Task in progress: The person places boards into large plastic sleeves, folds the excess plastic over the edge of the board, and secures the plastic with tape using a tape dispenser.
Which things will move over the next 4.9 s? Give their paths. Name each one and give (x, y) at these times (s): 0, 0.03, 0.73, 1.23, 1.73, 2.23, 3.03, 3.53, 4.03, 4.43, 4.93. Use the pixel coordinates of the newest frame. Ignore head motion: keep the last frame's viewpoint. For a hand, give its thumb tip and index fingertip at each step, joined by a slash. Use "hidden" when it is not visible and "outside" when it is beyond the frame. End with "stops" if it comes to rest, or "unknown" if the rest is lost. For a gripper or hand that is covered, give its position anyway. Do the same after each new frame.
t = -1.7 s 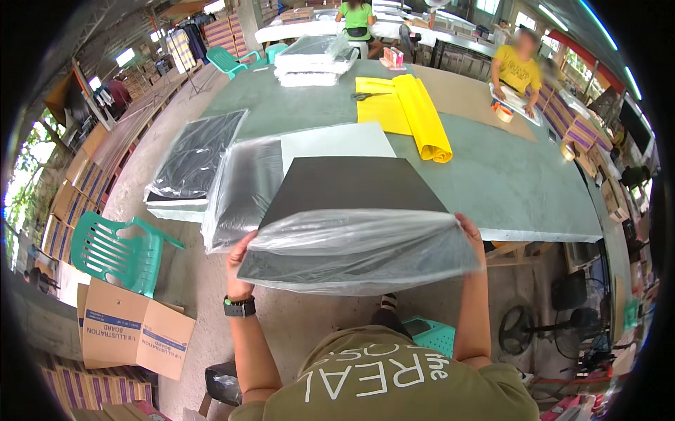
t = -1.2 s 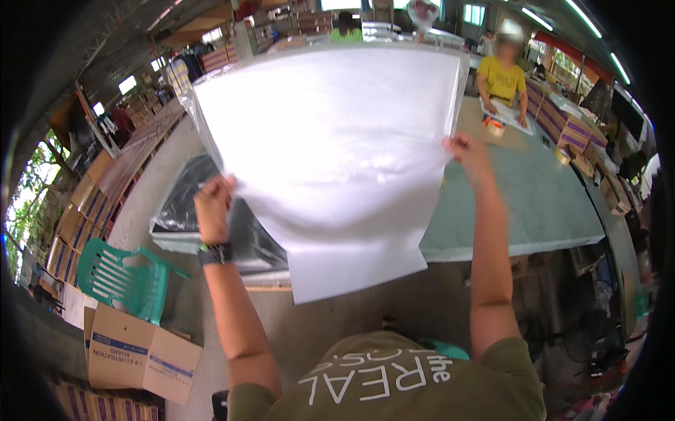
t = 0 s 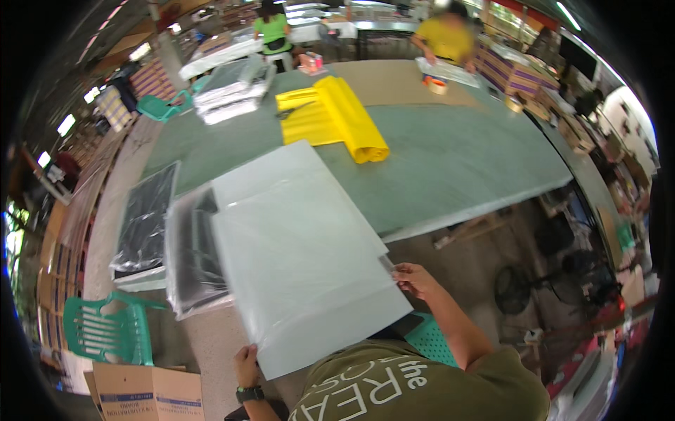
black and white board: (304, 276) (301, 277) (304, 270) (313, 248) (227, 263) (222, 243) (206, 253) stops
clear plastic sleeve: (301, 263) (298, 264) (306, 269) (317, 246) (231, 260) (222, 243) (202, 250) stops
black and white board: (285, 174) (285, 174) (285, 174) (285, 174) (285, 174) (354, 216) (316, 176) (288, 196) (263, 211) stops
left hand: (254, 344)/(257, 353) (254, 347)/(257, 357) (277, 360)/(282, 367) (300, 318)/(312, 309) (231, 298)/(229, 287) (248, 265)/(250, 262) (280, 269)/(280, 265) (304, 307)/(305, 303) outside outside outside
right hand: (395, 273)/(394, 271) (396, 276)/(394, 274) (413, 286)/(385, 285) (393, 269)/(392, 252) (377, 264)/(373, 269) (410, 227)/(409, 222) (403, 185)/(392, 181) (348, 224)/(351, 238) (295, 306)/(301, 310) outside outside

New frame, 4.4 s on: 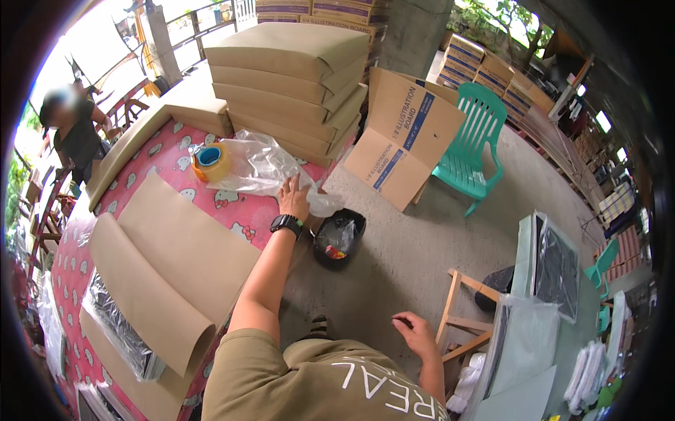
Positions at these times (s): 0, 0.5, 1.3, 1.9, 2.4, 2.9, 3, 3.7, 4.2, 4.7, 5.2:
clear plastic sleeve: (276, 174) (288, 201) (290, 204) (271, 221) (235, 290) (212, 258) (235, 254) (458, 296) (494, 343) (499, 322) (476, 333)
clear plastic sleeve: (256, 160) (256, 160) (256, 160) (272, 169) (275, 192) (286, 186) stops
left hand: (308, 199)/(309, 189) (278, 218)/(279, 213) (254, 214)/(252, 214) (239, 232)/(244, 229) (181, 388)/(180, 378) (252, 223)/(248, 219) (295, 199)/(292, 199) (465, 294)/(462, 290) (471, 375)/(474, 366) (490, 342)/(489, 342) (466, 361)/(463, 371)
right hand: (397, 322)/(397, 318) (326, 198)/(326, 189) (326, 171)/(335, 174) (292, 191)/(285, 169) (285, 160)/(281, 159) (283, 208)/(277, 195) (304, 212)/(301, 205) (487, 296)/(488, 286) (520, 354)/(516, 354) (475, 377)/(496, 368) (463, 387)/(470, 384)

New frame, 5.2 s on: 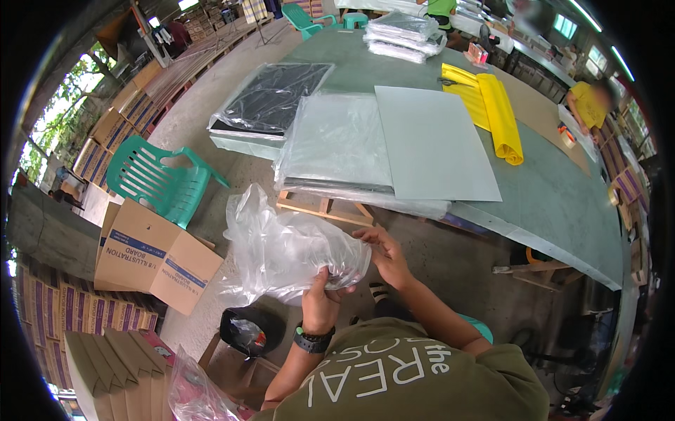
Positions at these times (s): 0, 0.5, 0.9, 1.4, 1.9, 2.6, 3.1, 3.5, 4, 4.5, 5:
clear plastic sleeve: (290, 253) (296, 287) (286, 278) (278, 246) (264, 313) (282, 283) (319, 293) (285, 299) (290, 278) (252, 305) (270, 353)
left hand: (321, 266)/(336, 262) (267, 287)/(290, 286) (253, 297)/(280, 288) (252, 318)/(255, 308) (342, 295)/(332, 282) (345, 289)/(333, 273) (315, 295)/(328, 285) (333, 295)/(333, 288) (326, 302)/(299, 280) (326, 329)/(328, 318) (272, 349)/(228, 335)
right hand: (364, 249)/(361, 240) (363, 271)/(360, 266) (375, 254)/(373, 246) (399, 243)/(396, 232) (347, 288)/(342, 279) (341, 280)/(343, 276) (355, 275)/(356, 275) (351, 285)/(352, 285) (339, 295)/(342, 292) (333, 260)/(334, 269) (290, 294)/(295, 292)

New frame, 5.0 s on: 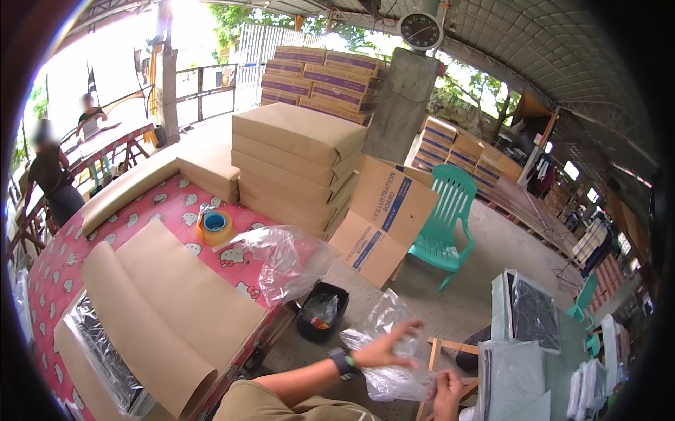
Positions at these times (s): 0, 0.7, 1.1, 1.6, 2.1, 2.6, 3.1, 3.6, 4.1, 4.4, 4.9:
black and white board: (527, 410) (527, 410) (527, 410) (527, 410) (527, 410) outside outside outside hidden hidden hidden
clear plastic sleeve: (390, 358) (439, 391) (455, 418) outside outside outside outside outside hidden hidden hidden
left hand: (413, 365)/(418, 327) (406, 328)/(417, 340) (398, 333)/(415, 344) (380, 395)/(400, 408) (443, 373)/(446, 375) outside/(478, 416) outside/(449, 419) outside (553, 413)/(558, 408) (603, 382)/(599, 381) (584, 389)/(582, 389)
right hand: (445, 374)/(443, 376) outside/(488, 413) outside outside unknown

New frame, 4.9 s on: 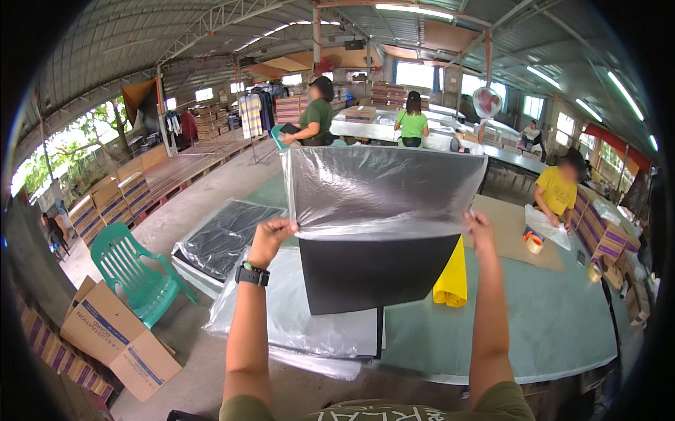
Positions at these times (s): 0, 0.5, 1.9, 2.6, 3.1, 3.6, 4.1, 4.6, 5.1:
black and white board: (380, 237) (368, 230) (312, 315) (299, 309) (286, 311) (283, 309) (271, 210) (282, 227) (298, 230)
clear plastic sleeve: (382, 193) (372, 208) (310, 320) (300, 313) (291, 314) (287, 312) (264, 197) (282, 222) (300, 226)
stack of plastic-sleeved boards: (293, 332) (293, 332) (293, 332) (293, 332) (304, 326) (299, 321) (269, 193) (280, 223) (293, 234)
left hand: (297, 230)/(297, 231) (306, 290)/(305, 290) (334, 401)/(335, 406) (275, 355)/(250, 347) (273, 349)/(272, 346) (268, 343)/(274, 343) (210, 223)/(205, 216) (239, 261)/(233, 251) (235, 274)/(226, 257)
right hand: (466, 217)/(468, 217) (445, 267)/(446, 272) (415, 329)/(414, 332) (381, 330)/(388, 313) (304, 258)/(310, 248) (313, 270)/(320, 266) (357, 196)/(361, 184) (344, 243)/(352, 229) (393, 221)/(403, 193)

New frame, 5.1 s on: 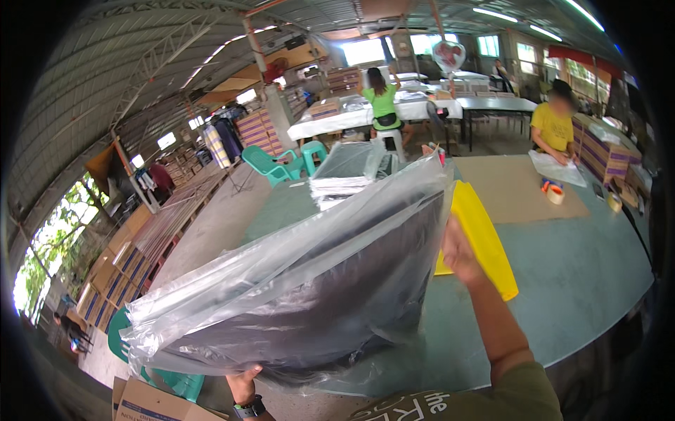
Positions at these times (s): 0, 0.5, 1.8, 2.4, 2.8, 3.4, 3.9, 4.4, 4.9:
black and white board: (316, 305) (382, 321) (436, 353) (430, 336) (431, 332) (441, 347) (327, 381) (324, 294) (321, 293)
clear plastic sleeve: (316, 297) (382, 318) (436, 353) (430, 336) (431, 332) (441, 347) (326, 376) (322, 283) (320, 282)
stack of plastic-sleeved boards: (306, 282) (324, 291) (268, 287) (262, 288) (265, 296) (264, 299) (301, 367) (317, 266) (312, 267)
left hand: (260, 368)/(241, 347) (244, 374)/(223, 355) (190, 329)/(185, 324) (205, 363)/(184, 349) (250, 379)/(222, 361) (293, 396)/(271, 386) (257, 393)/(233, 368) (270, 361)/(267, 356) (275, 377)/(259, 347)
right hand: (442, 259)/(436, 207) (398, 182)/(400, 192) (431, 176)/(411, 182) (381, 268)/(383, 265) (386, 296)/(386, 291) (373, 279)/(375, 255) (450, 285)/(455, 237) (415, 281)/(412, 253) (423, 320)/(423, 292)

